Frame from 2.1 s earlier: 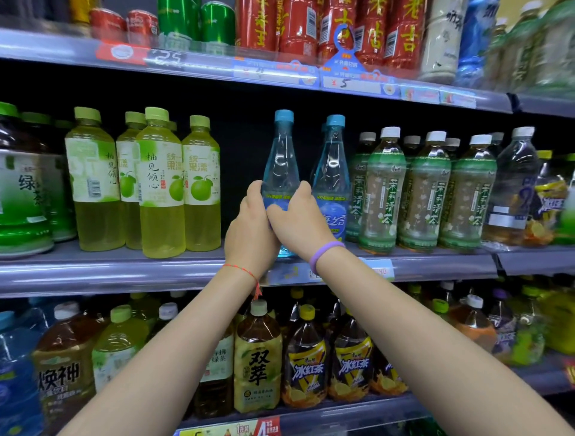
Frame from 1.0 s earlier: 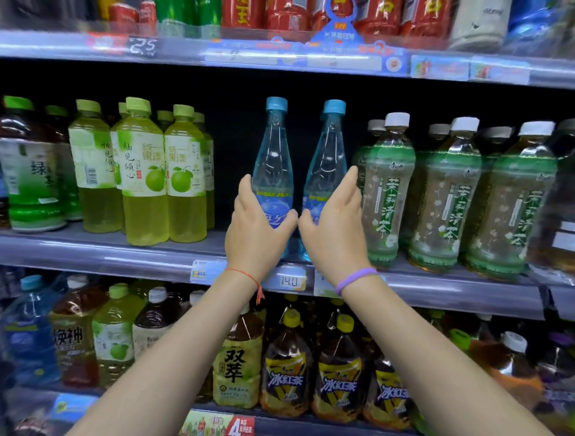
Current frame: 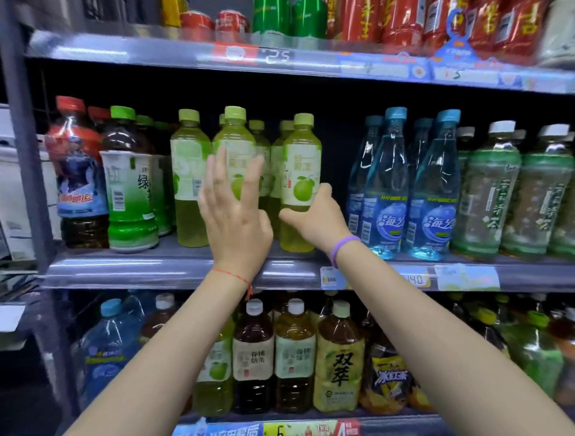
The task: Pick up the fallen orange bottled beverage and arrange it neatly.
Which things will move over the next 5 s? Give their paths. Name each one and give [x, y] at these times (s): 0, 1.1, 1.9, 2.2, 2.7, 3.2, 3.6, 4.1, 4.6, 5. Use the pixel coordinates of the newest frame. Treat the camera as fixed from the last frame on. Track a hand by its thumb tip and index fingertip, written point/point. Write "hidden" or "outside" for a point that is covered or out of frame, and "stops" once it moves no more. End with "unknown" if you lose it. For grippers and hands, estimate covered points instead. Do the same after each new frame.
green pomelo juice bottle: [301, 183] [311, 185] [324, 185] stops
green pomelo juice bottle: [235, 180] [235, 180] [235, 180] [235, 180] [263, 181] [269, 182] [261, 182] [266, 183] [271, 181] [263, 182]
green pomelo juice bottle: [282, 180] [295, 180] [308, 182] stops
green pomelo juice bottle: [260, 177] [260, 177] [260, 177] [260, 177] [260, 177] [249, 178] [248, 178] [253, 178] [259, 177] [259, 177]
left hand: [246, 209]/[252, 161] [296, 172]/[315, 179] [289, 184]/[301, 176] [226, 199]/[218, 178] [225, 204]/[236, 192] [237, 172]/[260, 182] [232, 166]/[265, 180] [239, 165]/[267, 179] [242, 171]/[264, 181] [218, 187]/[229, 186]
right hand: [281, 210]/[307, 195] [327, 175]/[302, 181] [334, 175]/[335, 158] [273, 192]/[268, 168] [238, 200]/[267, 181] [247, 202]/[272, 189] [280, 170]/[256, 181] [284, 177]/[264, 181] [289, 178]/[266, 183] [241, 168]/[248, 131]

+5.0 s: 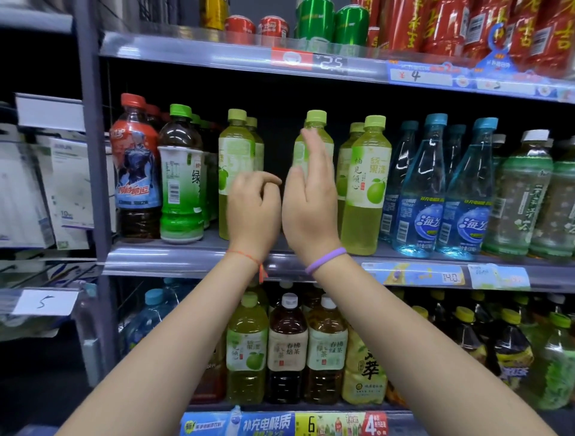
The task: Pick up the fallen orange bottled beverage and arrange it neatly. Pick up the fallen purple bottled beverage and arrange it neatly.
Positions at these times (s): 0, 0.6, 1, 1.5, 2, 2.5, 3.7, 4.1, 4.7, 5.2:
green pomelo juice bottle: [367, 185] [367, 185] [367, 185] [367, 185] [367, 185] [380, 187] [341, 184] [330, 183] stops
green pomelo juice bottle: [314, 180] [314, 180] [314, 180] [314, 180] [314, 180] [314, 180] [314, 180] [295, 181] stops
green pomelo juice bottle: [236, 176] [250, 176] [252, 177] [253, 177] [252, 177] [253, 178] [253, 179] [253, 179] [256, 178] [268, 179]
green pomelo juice bottle: [349, 183] [349, 183] [349, 183] [349, 183] [349, 183] [349, 183] [328, 181] [318, 180] [314, 179] [331, 181]
left hand: [268, 184]/[276, 183] [229, 171]/[253, 181] [233, 171]/[259, 179] [233, 174]/[258, 182] [266, 160]/[236, 140] [256, 167]/[236, 164] [265, 179]/[234, 178] [264, 183]/[235, 178] [274, 186]/[243, 172] [450, 192]/[413, 163]
right hand: [300, 167]/[306, 133] [265, 168]/[249, 183] [270, 172]/[246, 180] [271, 179]/[253, 185] [360, 145]/[370, 125] [391, 167]/[394, 172] [350, 175]/[329, 179] [341, 177]/[320, 181] [342, 174]/[322, 183] [494, 157]/[503, 135]

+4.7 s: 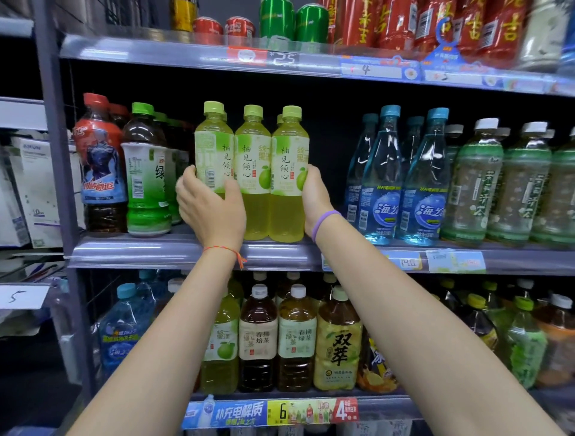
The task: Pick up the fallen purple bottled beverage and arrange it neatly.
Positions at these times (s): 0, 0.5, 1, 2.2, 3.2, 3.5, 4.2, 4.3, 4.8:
blue drink bottle: [382, 175] [382, 175] [379, 176] [363, 175] stops
blue drink bottle: [427, 177] [427, 177] [422, 178] [393, 178] [399, 178] stops
jasmine tea bottle with white cap: [474, 182] [474, 182] [474, 182] [474, 182] [474, 182] [467, 184] [464, 184] [461, 185] [455, 185]
jasmine tea bottle with white cap: [522, 183] [522, 183] [522, 183] [522, 183] [522, 183] [514, 186] [489, 186] [483, 187] [479, 187]
green pomelo juice bottle: [278, 173] [294, 174] stops
jasmine tea bottle with white cap: hidden [451, 180] [451, 180] [451, 180] [451, 180] [446, 180] [438, 181] [435, 181] [423, 182]
jasmine tea bottle with white cap: hidden [495, 182] [495, 182] [495, 182] [495, 182] [498, 183] [475, 182] [472, 182] [469, 183]
left hand: [231, 178]/[203, 166] [399, 180]/[366, 153] [399, 201]/[361, 179] [376, 164]/[352, 169] [500, 193]/[445, 175] [503, 191]/[437, 178] [495, 185]/[436, 166] [496, 184]/[433, 168] [490, 182]/[429, 167]
right hand: [303, 166]/[284, 176] [440, 145]/[450, 124] [440, 169]/[417, 182] [397, 173]/[380, 184] [555, 168]/[558, 160] [549, 175]/[512, 184] [523, 163]/[484, 181] [517, 162]/[471, 178] [514, 163]/[465, 181]

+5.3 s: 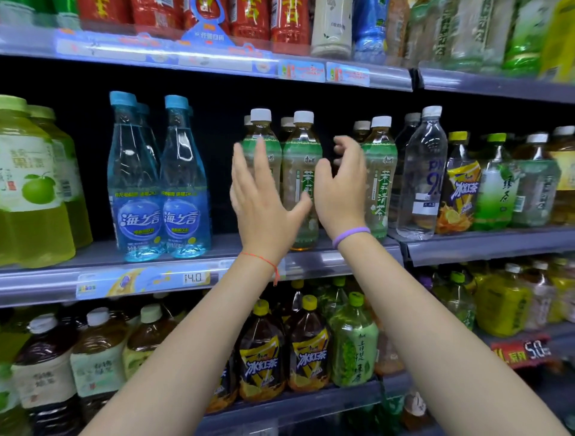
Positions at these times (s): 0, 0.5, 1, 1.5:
jasmine tea bottle with white cap: [377, 180] [371, 181] [356, 180] [335, 180]
left hand: [304, 190]/[256, 142] [348, 196]/[340, 160] [337, 183]/[322, 150] [334, 188]/[319, 153]
right hand: [327, 157]/[334, 139] [397, 156]/[380, 163] [366, 160]/[353, 176] [348, 163]/[322, 177]

